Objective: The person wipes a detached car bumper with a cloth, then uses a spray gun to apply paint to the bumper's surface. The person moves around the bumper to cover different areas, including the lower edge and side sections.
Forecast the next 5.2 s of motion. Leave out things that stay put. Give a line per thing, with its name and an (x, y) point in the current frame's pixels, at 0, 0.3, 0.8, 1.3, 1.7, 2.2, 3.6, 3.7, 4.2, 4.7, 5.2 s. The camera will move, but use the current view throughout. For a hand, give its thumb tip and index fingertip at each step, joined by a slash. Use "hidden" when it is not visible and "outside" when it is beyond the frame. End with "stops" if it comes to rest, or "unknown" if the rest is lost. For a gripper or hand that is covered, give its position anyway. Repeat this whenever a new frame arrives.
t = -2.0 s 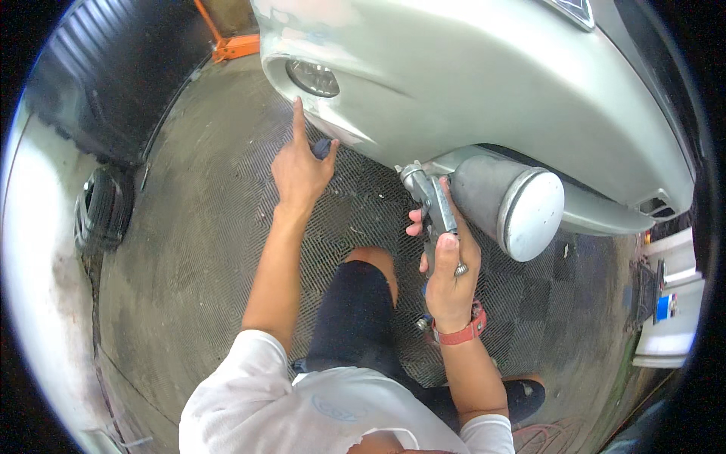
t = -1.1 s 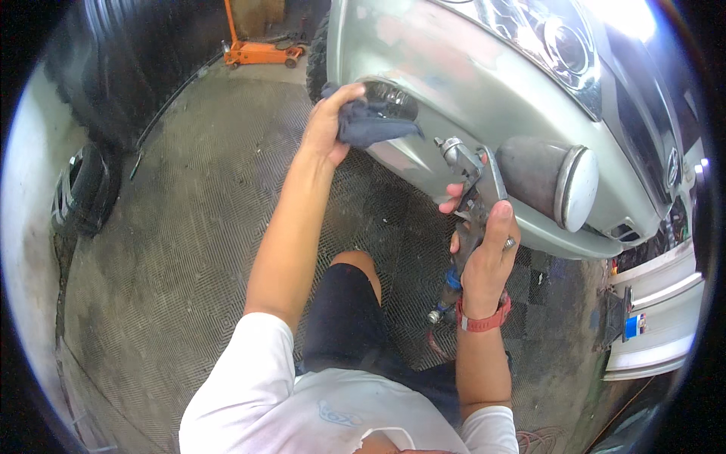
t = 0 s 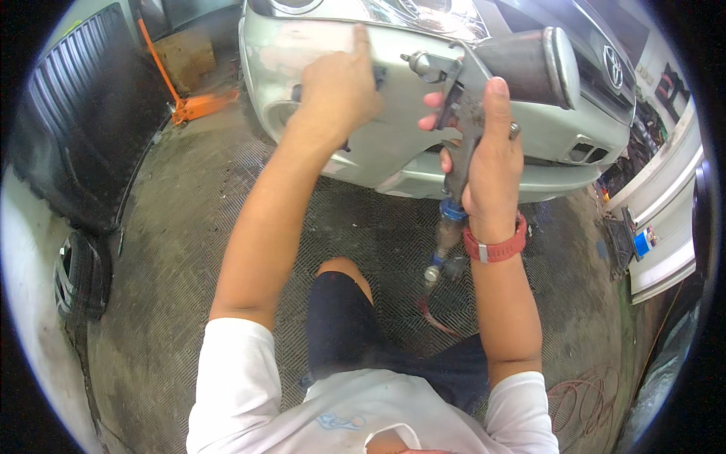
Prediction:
silver paint spray gun: (476, 85) (478, 86) (497, 98) (521, 109) (475, 101) (376, 152) (360, 168) (358, 167) (361, 141) (371, 146) (346, 148)
dark blue cloth: (378, 77) (369, 80) (291, 71) (378, 97) (344, 119) (309, 172) (264, 155) (265, 154) (320, 205) (342, 162) (319, 215)
left hand: (365, 91)/(354, 29) (355, 93)/(383, 35) (282, 85)/(301, 27) (366, 105)/(367, 34) (338, 133)/(332, 60) (312, 185)/(296, 136) (299, 149)/(297, 123) (298, 145)/(296, 119) (304, 178)/(301, 168) (327, 151)/(303, 113) (290, 193)/(300, 192)
right hand: (499, 74)/(446, 78) (508, 77)/(447, 77) (525, 99)/(471, 92) (547, 111)/(500, 101) (498, 102)/(450, 105) (363, 168)/(365, 145) (362, 181)/(342, 181) (359, 180)/(340, 180) (352, 154)/(345, 149) (362, 159)/(348, 161) (341, 159)/(330, 163)

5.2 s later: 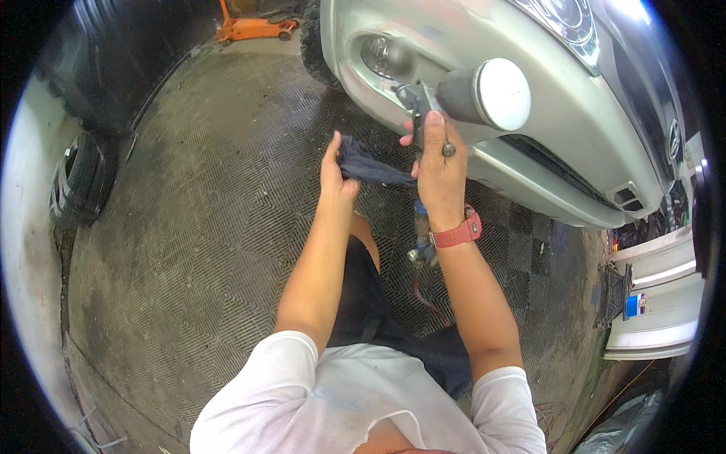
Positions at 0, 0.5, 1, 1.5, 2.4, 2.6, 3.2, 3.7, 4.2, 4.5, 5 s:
silver paint spray gun: (440, 104) (453, 116) (456, 117) (429, 112) (508, 174) (537, 188) (539, 182) (539, 184) (593, 248) (593, 274) (567, 219)
dark blue cloth: (365, 165) (390, 92) (396, 93) (345, 178) (334, 182) (336, 184) (330, 184) (342, 185) (337, 185) (339, 185) (370, 193)
left hand: (342, 133)/(351, 134) (398, 100)/(382, 59) (398, 99)/(384, 60) (329, 156)/(335, 155) (328, 169)/(338, 172) (322, 162)/(334, 166) (325, 165)/(330, 159) (340, 165)/(345, 159) (337, 163)/(342, 159) (339, 164)/(343, 159) (374, 174)/(375, 170)
right hand: (437, 113)/(413, 114) (455, 125)/(425, 126) (455, 127)/(427, 124) (414, 127)/(412, 106) (518, 182)/(485, 171) (534, 193)/(509, 177) (540, 195)/(533, 164) (538, 195)/(531, 165) (598, 260)/(589, 228) (602, 282)/(596, 258) (571, 226)/(551, 206)

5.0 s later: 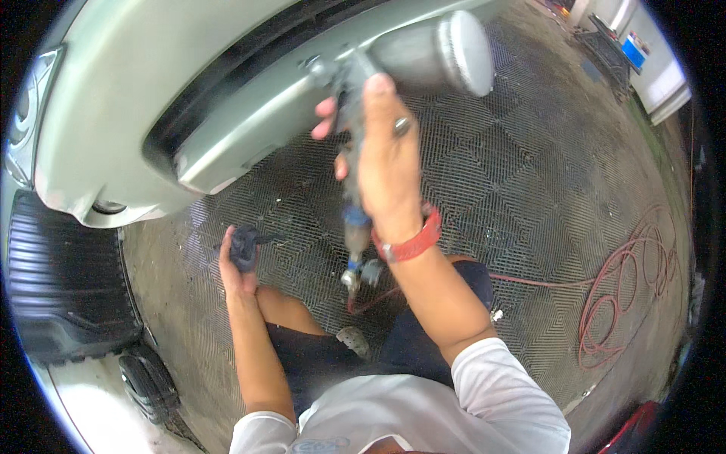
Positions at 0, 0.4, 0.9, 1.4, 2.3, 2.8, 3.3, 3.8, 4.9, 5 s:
silver paint spray gun: (365, 75) (300, 134) (502, 74) (253, 159) (241, 215) (249, 212) (226, 224) (187, 242) (217, 268) (207, 269)
dark blue cloth: (244, 247) (259, 239) (265, 245) (214, 228) (239, 214) (244, 191) (238, 179) (193, 190) (242, 182) (228, 189)
left hand: (226, 237)/(232, 225) (243, 223)/(251, 212) (252, 230)/(249, 217) (232, 221)/(182, 195) (243, 223)/(205, 187) (253, 197)/(229, 178) (243, 189)/(238, 172) (192, 196)/(195, 184) (234, 180)/(239, 174) (222, 185)/(227, 177)
right hand: (374, 80)/(330, 91) (290, 156)/(268, 171) (516, 75)/(472, 60) (256, 169)/(233, 183) (242, 226)/(227, 221) (244, 220)/(243, 217) (222, 236)/(231, 230) (177, 257)/(195, 223) (209, 284)/(229, 256) (200, 285)/(220, 262)

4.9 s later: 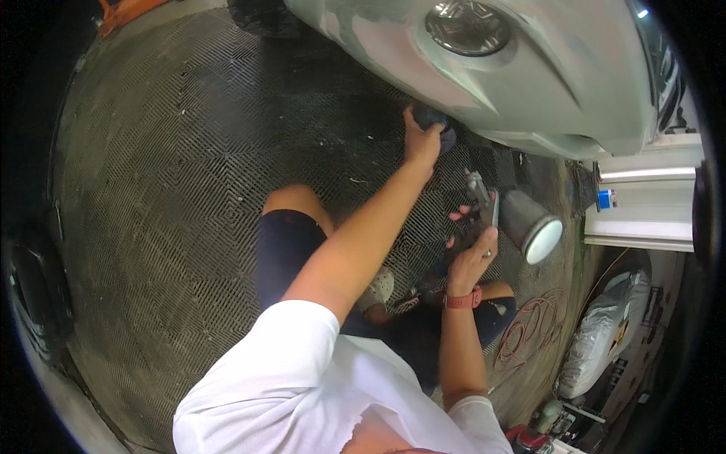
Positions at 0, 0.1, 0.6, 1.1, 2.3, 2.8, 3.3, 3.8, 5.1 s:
silver paint spray gun: (496, 212) (496, 210) (486, 205) (487, 201) (481, 200) (444, 179) (410, 160) hidden hidden
dark blue cloth: (436, 125) (439, 125) (437, 129) (441, 137) (331, 59) (333, 81) (244, 187) (123, 378) hidden
left hand: (439, 120)/(426, 111) (450, 122)/(438, 113) (455, 120)/(448, 118) (437, 112)/(437, 113) (299, 50)/(321, 39) (312, 58)/(334, 65) (247, 169)/(232, 169) (88, 342)/(102, 339) unknown
right hand: (497, 224)/(477, 201) (496, 223)/(469, 201) (486, 219)/(461, 197) (487, 217)/(463, 195) (481, 210)/(465, 185) (441, 192)/(427, 168) (391, 205)/(387, 160) unknown

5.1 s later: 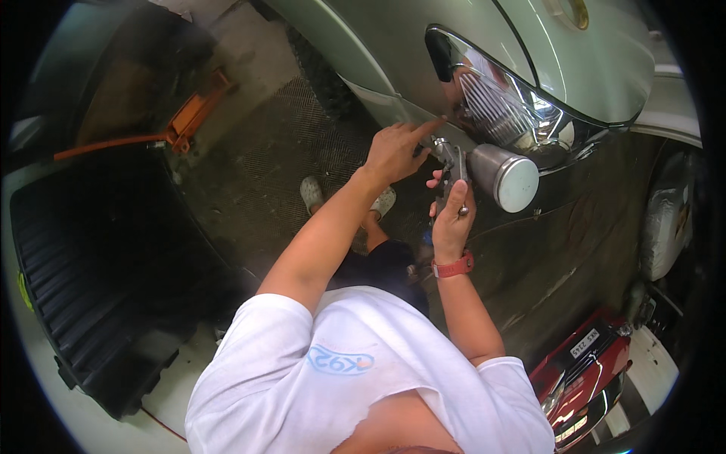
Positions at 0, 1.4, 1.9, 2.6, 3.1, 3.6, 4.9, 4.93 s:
silver paint spray gun: (468, 173) (481, 173) (492, 187) (540, 288) (542, 286) (538, 284) (525, 308) (525, 309)
dark blue cloth: (424, 143) (436, 116) (435, 152) (537, 176) (534, 164) (526, 155) (519, 178) (521, 184)
left hand: (427, 152)/(442, 115) (456, 117)/(442, 90) (459, 134)/(452, 142) (552, 151)/(535, 160) (546, 140)/(529, 150) (539, 134)/(522, 134) (532, 141)/(513, 154) (543, 159)/(517, 167)
right hand: (466, 180)/(442, 171) (462, 176)/(471, 160) (476, 190)/(487, 171) (543, 298)/(538, 265) (544, 300)/(536, 266) (539, 300)/(531, 267) (528, 318)/(524, 287) (527, 320)/(523, 289)

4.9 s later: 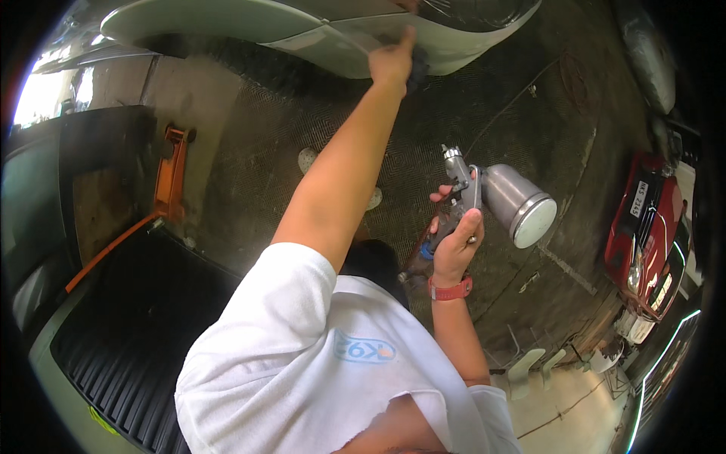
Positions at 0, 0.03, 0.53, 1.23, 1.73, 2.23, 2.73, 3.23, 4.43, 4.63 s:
silver paint spray gun: (478, 193) (478, 195) (473, 168) (450, 86) (319, 67) (320, 94) (343, 105) (362, 123) (383, 145) (386, 147)
dark blue cloth: (417, 68) (421, 72) (380, 68) (344, 92) (293, 72) (314, 80) (338, 88) (353, 105) (370, 146) (373, 146)
left hand: (398, 28)/(399, 52) (421, 35)/(411, 59) (369, 19)/(362, 42) (327, 55)/(338, 74) (290, 55)/(279, 46) (325, 77)/(318, 55) (350, 90)/(343, 67) (360, 96)/(351, 79) (329, 65)/(364, 55) (346, 76)/(374, 67)
right hand: (481, 203)/(468, 171) (481, 207)/(469, 174) (476, 180)/(459, 148) (455, 89)/(417, 86) (299, 77)/(310, 65) (304, 102)/(322, 85) (329, 111)/(341, 96) (345, 124)/(356, 113) (364, 149)/(374, 137) (368, 145)/(377, 138)

